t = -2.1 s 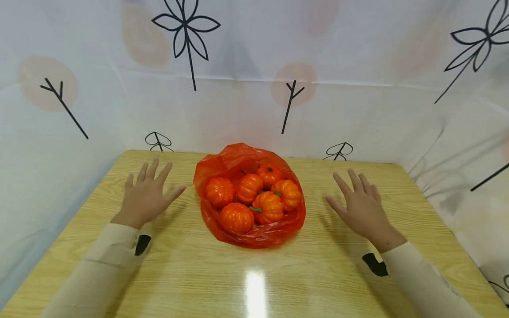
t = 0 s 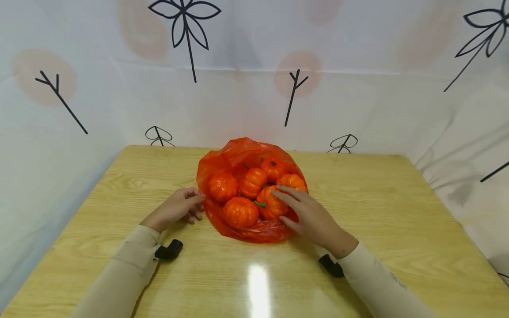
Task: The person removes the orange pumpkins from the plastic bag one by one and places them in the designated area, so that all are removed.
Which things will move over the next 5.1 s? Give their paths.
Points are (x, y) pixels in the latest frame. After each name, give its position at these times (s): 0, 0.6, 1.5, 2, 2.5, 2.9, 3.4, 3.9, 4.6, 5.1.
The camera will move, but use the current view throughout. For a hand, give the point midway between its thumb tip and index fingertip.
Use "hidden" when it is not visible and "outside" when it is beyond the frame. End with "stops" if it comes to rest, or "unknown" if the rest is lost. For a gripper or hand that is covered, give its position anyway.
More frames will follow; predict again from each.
small orange pumpkin: (271, 202) (272, 203) (275, 201) (278, 198) (282, 193) (286, 189) (295, 180) (306, 170) (322, 167) (325, 172)
right hand: (283, 207) (284, 207) (287, 205) (292, 202) (296, 198) (300, 193) (312, 183) (322, 176) (335, 169) (340, 172)

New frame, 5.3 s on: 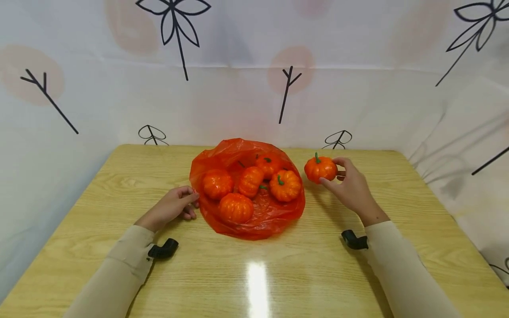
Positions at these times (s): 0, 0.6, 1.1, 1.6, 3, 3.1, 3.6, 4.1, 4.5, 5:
small orange pumpkin: (285, 185) (285, 185) (285, 185) (285, 185) (285, 185) (285, 185) (285, 185) (284, 190) (280, 195) (281, 196)
right hand: (334, 170) (335, 174) (336, 177) (333, 178) (311, 182) (306, 184) (296, 191) (295, 193) (295, 195) (294, 197)

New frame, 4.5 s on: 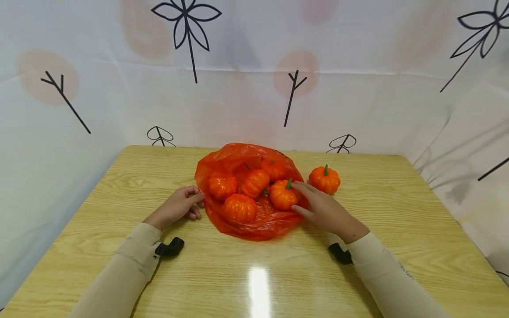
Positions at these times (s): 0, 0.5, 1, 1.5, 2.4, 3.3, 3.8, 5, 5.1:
small orange pumpkin: (284, 195) (284, 197) (283, 199) (286, 198) (297, 180) (325, 160) (340, 157) (356, 165) (356, 166)
right hand: (298, 197) (297, 199) (296, 203) (296, 201) (310, 185) (339, 166) (352, 161) (367, 166) (366, 167)

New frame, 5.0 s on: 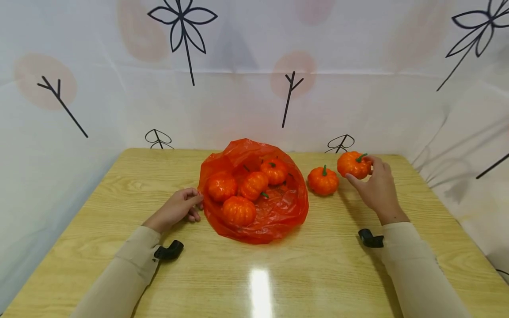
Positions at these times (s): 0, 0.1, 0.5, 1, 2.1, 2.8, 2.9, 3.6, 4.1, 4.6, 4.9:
small orange pumpkin: (354, 165) (354, 166) (353, 171) (352, 174) stops
right hand: (365, 166) (364, 167) (363, 171) (363, 174) (362, 176) (369, 164) (368, 162) (329, 171) (304, 184) (280, 201) (271, 205)

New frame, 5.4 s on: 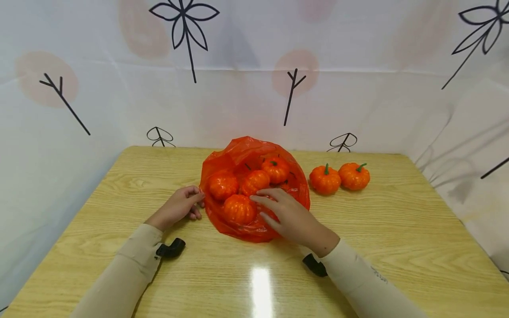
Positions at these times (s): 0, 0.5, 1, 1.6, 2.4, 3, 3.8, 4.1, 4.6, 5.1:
small orange pumpkin: (239, 209) (239, 209) (239, 209) (241, 210) (243, 209) (245, 209) (251, 197) (253, 194) (260, 188) (283, 177)
right hand: (262, 209) (250, 211) (246, 213) (248, 216) (247, 216) (251, 215) (256, 204) (260, 201) (263, 191) (288, 182)

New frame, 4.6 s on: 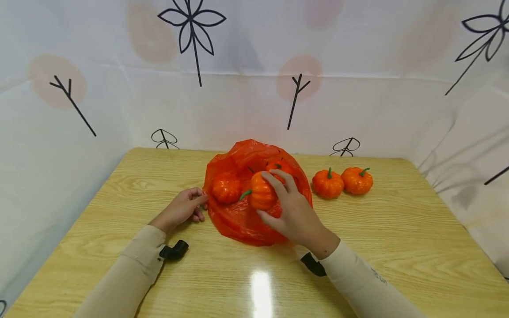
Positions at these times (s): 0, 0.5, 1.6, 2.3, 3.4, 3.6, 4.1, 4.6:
small orange pumpkin: (263, 191) (286, 180) (337, 164) (371, 159) (396, 169) (395, 172) (391, 179) (388, 183)
right hand: (267, 194) (292, 185) (346, 164) (384, 158) (412, 168) (411, 171) (409, 179) (406, 182)

